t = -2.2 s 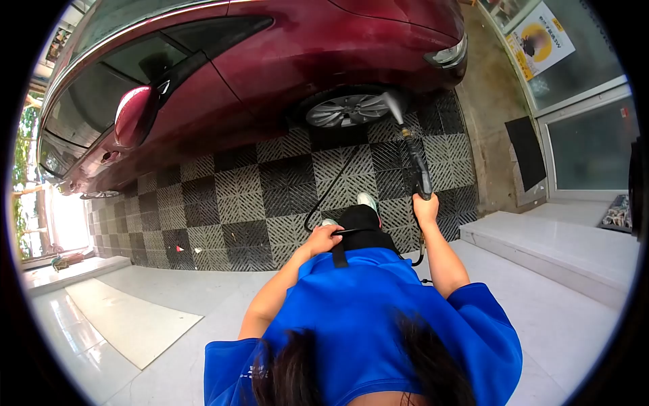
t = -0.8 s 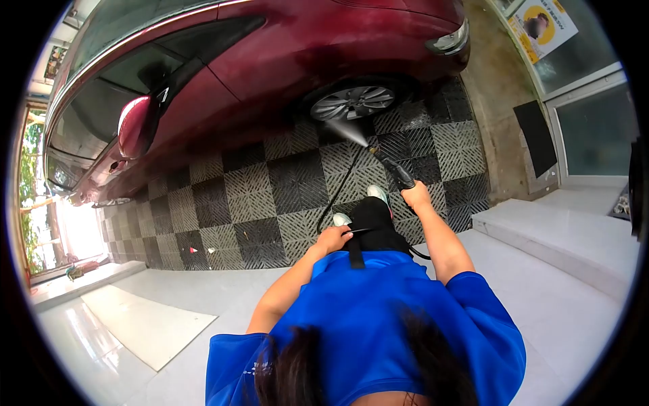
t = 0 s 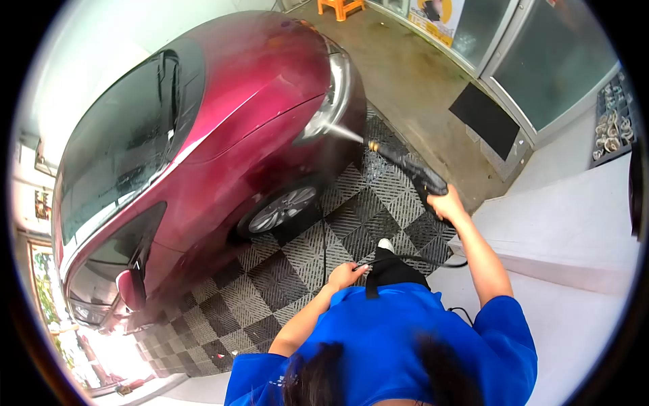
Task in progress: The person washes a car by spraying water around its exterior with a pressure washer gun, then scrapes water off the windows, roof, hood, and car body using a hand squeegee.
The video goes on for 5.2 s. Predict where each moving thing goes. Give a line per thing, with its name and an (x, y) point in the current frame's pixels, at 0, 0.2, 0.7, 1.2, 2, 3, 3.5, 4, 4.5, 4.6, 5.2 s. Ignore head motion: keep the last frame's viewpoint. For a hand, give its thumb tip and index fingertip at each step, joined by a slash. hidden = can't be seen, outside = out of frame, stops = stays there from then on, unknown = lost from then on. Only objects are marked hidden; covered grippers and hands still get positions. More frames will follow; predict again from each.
black pressure washer gun: (421, 177) (438, 119) (433, 135) (411, 32) (400, 10) (432, 50) (392, 29) (402, 11) outside outside outside
black pressure washer hose: (411, 258) (415, 217) (443, 186) (437, 82) (456, 103) (502, 107) (472, 67) (470, 43) (455, 34) (453, 25) outside
left hand: (367, 267)/(355, 274) (374, 232)/(364, 240) (410, 184)/(402, 190) (404, 88)/(400, 99) (501, 121)/(504, 122) (536, 109)/(529, 107) (510, 66)/(506, 66) (507, 54)/(504, 60) (485, 30)/(482, 33) (479, 23)/(478, 27) outside
right hand: (431, 199)/(433, 200) (447, 143)/(450, 146) (443, 150)/(445, 152) (423, 43)/(426, 45) (401, 18)/(405, 17) (440, 57)/(441, 54) (399, 35)/(401, 33) (410, 13)/(410, 11) outside outside outside

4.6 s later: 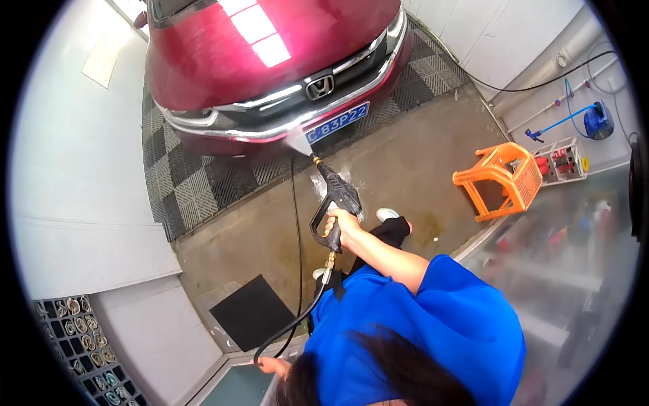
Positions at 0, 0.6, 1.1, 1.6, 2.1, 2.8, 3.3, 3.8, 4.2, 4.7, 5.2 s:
black pressure washer gun: (339, 192) (434, 123) (444, 139) (511, 64) (503, 61) (486, 19) (459, 7) outside outside outside outside
black pressure washer hose: (291, 325) (374, 247) (443, 267) (480, 187) (524, 127) (509, 56) (486, 16) outside outside outside outside
left hand: (251, 356)/(261, 355) (368, 315)/(373, 313) (447, 324)/(446, 323) (475, 262)/(477, 272) (503, 138)/(503, 149) (501, 54)/(498, 62) (479, 12)/(479, 17) outside outside outside outside
right hand: (330, 211)/(332, 214) (424, 132)/(428, 134) (441, 152)/(446, 152) (509, 76)/(511, 78) (513, 70)/(514, 72) (498, 30)/(496, 30) (468, 10)/(466, 12) outside outside outside outside

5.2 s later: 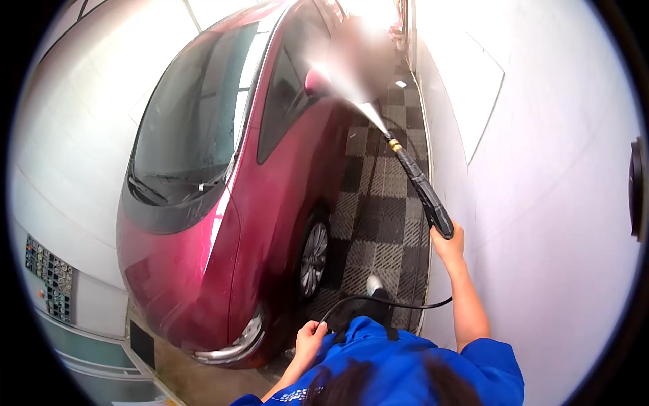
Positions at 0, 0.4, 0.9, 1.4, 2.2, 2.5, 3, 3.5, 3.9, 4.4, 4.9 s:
black pressure washer gun: (426, 194) (424, 137) (412, 51) (411, 67) (393, 79) (388, 109) (383, 121) (385, 124) (398, 110) (411, 51) (400, 22)
black pressure washer hose: (380, 300) (395, 232) (383, 143) (388, 130) (386, 139) (386, 152) (389, 166) (385, 146) (401, 120) (402, 77) (390, 52)
left hand: (324, 324)/(324, 331) (336, 250)/(338, 254) (351, 191)/(354, 193) (362, 164)/(364, 167) (371, 170)/(373, 175) (366, 170)/(369, 176) (365, 179)/(369, 185) (364, 145)/(368, 151) (372, 119)/(373, 124) (373, 81)/(374, 85) (372, 58)/(373, 60)
right hand: (435, 227)/(437, 227) (435, 162)/(438, 167) (415, 68)/(417, 72) (413, 80)/(414, 82) (396, 90)/(397, 92) (392, 120)/(394, 120) (389, 128)/(390, 131) (389, 131)/(390, 131) (404, 113)/(405, 116) (416, 57)/(418, 60) (402, 28)/(404, 30)

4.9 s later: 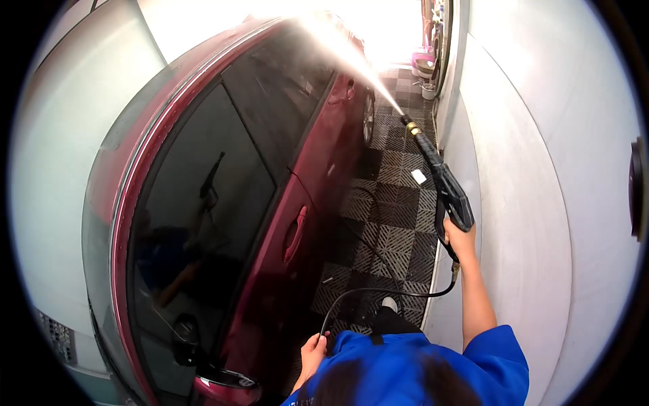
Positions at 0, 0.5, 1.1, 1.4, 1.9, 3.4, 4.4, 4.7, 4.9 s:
black pressure washer gun: (447, 189) (434, 153) (412, 142) (415, 128) (391, 187) (438, 70) (410, 82) (410, 80) (413, 89)
black pressure washer hose: (385, 291) (392, 253) (410, 207) (409, 183) (415, 194) (423, 99) (412, 97) (420, 93) (424, 92)
left hand: (324, 337)/(329, 333) (335, 293)/(339, 290) (357, 227)/(359, 229) (374, 208)/(375, 210) (387, 203)/(388, 208) (396, 101)/(398, 105) (397, 84)/(400, 89) stops
right hand: (446, 220)/(447, 227) (435, 175)/(437, 177) (421, 155)/(424, 155) (419, 140)/(421, 141) (403, 191)/(405, 189) (441, 78)/(442, 79) (412, 86)/(412, 86) (417, 84)/(418, 83) (421, 91)/(422, 90)

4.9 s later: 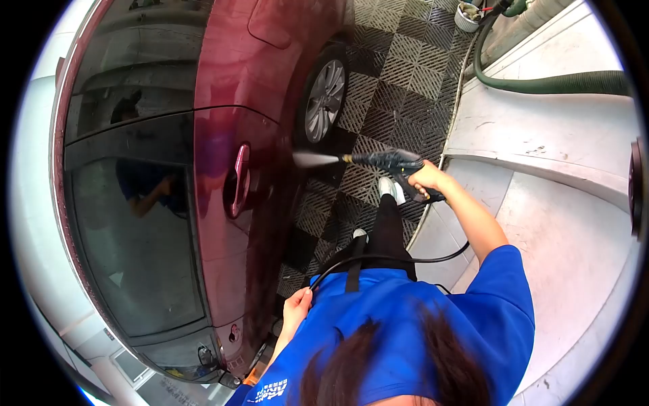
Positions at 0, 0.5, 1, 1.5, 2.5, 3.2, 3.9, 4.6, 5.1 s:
black pressure washer gun: (396, 163) (414, 120) (397, 137) (448, 46) outside hidden hidden outside outside
black pressure washer hose: (385, 258) (373, 238) (385, 235) (418, 140) outside hidden hidden hidden outside
left hand: (310, 290)/(315, 288) (296, 284)/(303, 280) (310, 269)/(316, 266) (337, 183)/(343, 181) outside outside unknown
right hand: (412, 182)/(415, 182) (419, 145)/(420, 148) (413, 160)/(416, 161) (454, 71)/(456, 74) outside unknown

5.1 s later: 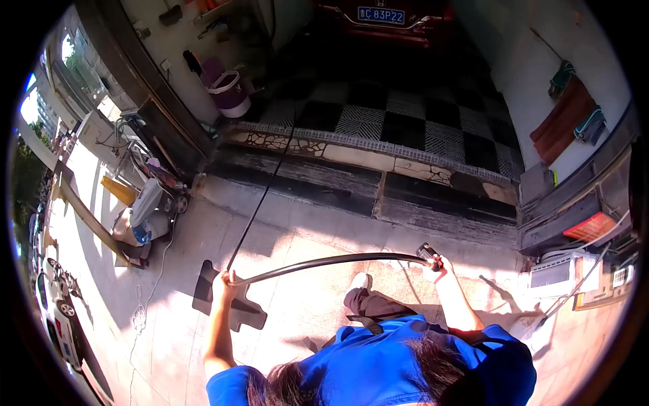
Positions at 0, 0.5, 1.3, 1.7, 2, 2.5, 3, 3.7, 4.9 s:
black pressure washer gun: (429, 256) (422, 324) (555, 163) (525, 73) (519, 51) (508, 11) (499, 10) (484, 32) (477, 28)
black pressure washer hose: (330, 260) (324, 386) (473, 206) (495, 122) (503, 83) (501, 40) (501, 26) (496, 29) (483, 29)
left hand: (233, 270)/(230, 282) outside (404, 230)/(393, 235) (455, 113)/(453, 119) (481, 78)/(479, 84) (488, 40)/(489, 44) (492, 25)/(492, 27) (491, 24)/(493, 26) (486, 21)/(486, 23)
right hand: (436, 253)/(438, 257) (418, 321)/(413, 331) (553, 165)/(553, 169) (527, 82)/(529, 84) (522, 58)/(523, 61) (510, 16)/(512, 19) (505, 15)/(505, 16) (491, 34)/(489, 36) (480, 30)/(480, 32)

